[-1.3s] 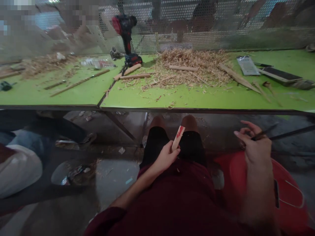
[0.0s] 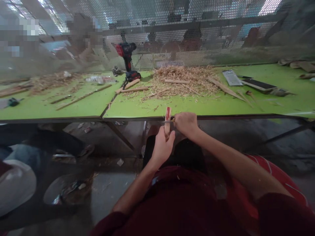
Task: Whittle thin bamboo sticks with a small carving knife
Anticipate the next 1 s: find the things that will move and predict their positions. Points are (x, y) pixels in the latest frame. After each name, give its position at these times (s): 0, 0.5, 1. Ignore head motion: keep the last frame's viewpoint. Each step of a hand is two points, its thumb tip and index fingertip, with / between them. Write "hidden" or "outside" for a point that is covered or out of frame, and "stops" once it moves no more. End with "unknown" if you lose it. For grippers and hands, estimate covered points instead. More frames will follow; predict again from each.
flat bamboo piece with red and blue markings: (167, 121) (164, 118) (161, 114)
small carving knife with slim yellow handle: (173, 121) (166, 102) (181, 92)
right hand: (177, 119)/(177, 121) (172, 97)/(171, 100) (180, 91)/(182, 93)

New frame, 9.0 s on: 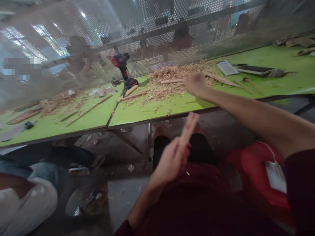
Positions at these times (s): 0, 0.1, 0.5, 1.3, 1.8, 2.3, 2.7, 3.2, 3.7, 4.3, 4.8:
flat bamboo piece with red and blue markings: (188, 132) (167, 125) (169, 127) (171, 131) (173, 132) (169, 130) (181, 140) (174, 133) (174, 135) (175, 135) (175, 131)
left hand: (183, 138)/(182, 145) (177, 134)/(176, 140) (176, 130)/(174, 137) (176, 136)/(175, 142) (177, 137)/(176, 145) (174, 136)/(172, 142) (177, 144)/(176, 150) (178, 140)/(178, 146) (179, 139)/(177, 146) (180, 141)/(178, 147) (178, 139)/(179, 145)
right hand: (188, 86)/(188, 88) (189, 85)/(190, 86) (183, 107)/(183, 111) (185, 110)/(186, 113) (182, 109)/(183, 114) (175, 104)/(177, 107) (189, 80)/(191, 81) (185, 110)/(186, 113) (183, 106)/(183, 111) (180, 104)/(182, 107) (176, 97)/(179, 102)

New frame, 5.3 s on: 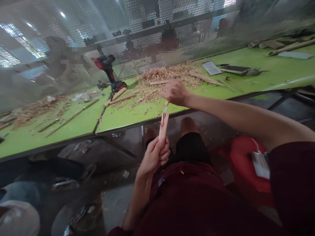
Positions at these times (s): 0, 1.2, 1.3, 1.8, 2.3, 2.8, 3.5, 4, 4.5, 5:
flat bamboo piece with red and blue markings: (163, 129) (171, 141) (171, 140) (171, 143) (171, 140) (170, 136) (160, 111) (162, 116) (161, 120) (161, 119)
small carving knife with slim yellow handle: (166, 105) (194, 130) (194, 130) (187, 138) (186, 137) (189, 135) (182, 93) (177, 108) (174, 120) (174, 122)
left hand: (166, 137)/(167, 142) (167, 145)/(169, 136) (167, 144)/(169, 135) (169, 142)/(172, 140) (169, 139)/(169, 141) (169, 137)/(170, 136) (163, 121)/(162, 117) (161, 128)/(161, 122) (161, 129)/(160, 123) (160, 130)/(158, 122)
right hand: (163, 93)/(166, 99) (173, 146)/(171, 138) (172, 147)/(172, 138) (169, 148)/(171, 142) (169, 142)/(168, 139) (169, 137)/(168, 136) (164, 104)/(162, 94) (175, 115)/(169, 115) (174, 131)/(166, 126) (173, 130)/(167, 125)

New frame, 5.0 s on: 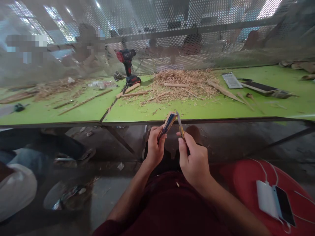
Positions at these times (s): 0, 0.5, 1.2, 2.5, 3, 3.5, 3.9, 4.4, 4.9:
flat bamboo piece with red and blue markings: (168, 125) (168, 118) (168, 101) (165, 100) (165, 102) (166, 94) (170, 92) (166, 92) (167, 92)
small carving knife with slim yellow handle: (182, 131) (179, 124) (175, 100) (170, 102) (170, 96) (172, 87) (177, 87) (172, 87) (173, 89)
left hand: (165, 135)/(165, 127) (165, 124)/(166, 119) (159, 102)/(163, 95) (158, 91)/(171, 79) (161, 87)/(167, 77) (164, 78)/(167, 74) (173, 76)/(178, 74) (167, 76)/(170, 73) (168, 76)/(171, 74)
right hand: (179, 140)/(174, 132) (179, 131)/(173, 129) (176, 107)/(174, 109) (173, 110)/(171, 112) (176, 102)/(173, 100) (176, 89)/(171, 89) (180, 90)/(176, 87) (177, 91)/(174, 89) (178, 93)/(174, 88)

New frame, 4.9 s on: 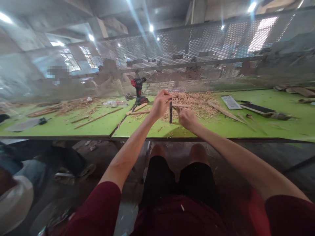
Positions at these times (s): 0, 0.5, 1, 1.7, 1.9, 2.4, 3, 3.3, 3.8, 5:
flat bamboo piece with red and blue markings: (170, 112) (171, 112) (169, 113) (170, 113) (170, 113) (167, 112) (146, 108) (125, 109) hidden (131, 103)
small carving knife with slim yellow handle: (176, 109) (176, 110) (174, 110) (174, 112) (173, 112) (171, 114) (151, 120) (131, 121) hidden (138, 112)
left hand: (172, 99)/(174, 98) (172, 100)/(175, 98) (172, 101)/(173, 99) (173, 100)/(171, 101) (172, 100)/(170, 102) (164, 100)/(164, 100) (142, 104)/(143, 101) (117, 106)/(116, 101) unknown
right hand: (180, 113)/(177, 108) (179, 113)/(177, 110) (178, 115)/(176, 111) (176, 114)/(174, 116) (175, 115)/(173, 116) (196, 110)/(194, 113) (173, 101)/(172, 106) (149, 106)/(148, 107) (158, 104)/(156, 106) (143, 76)/(143, 76)

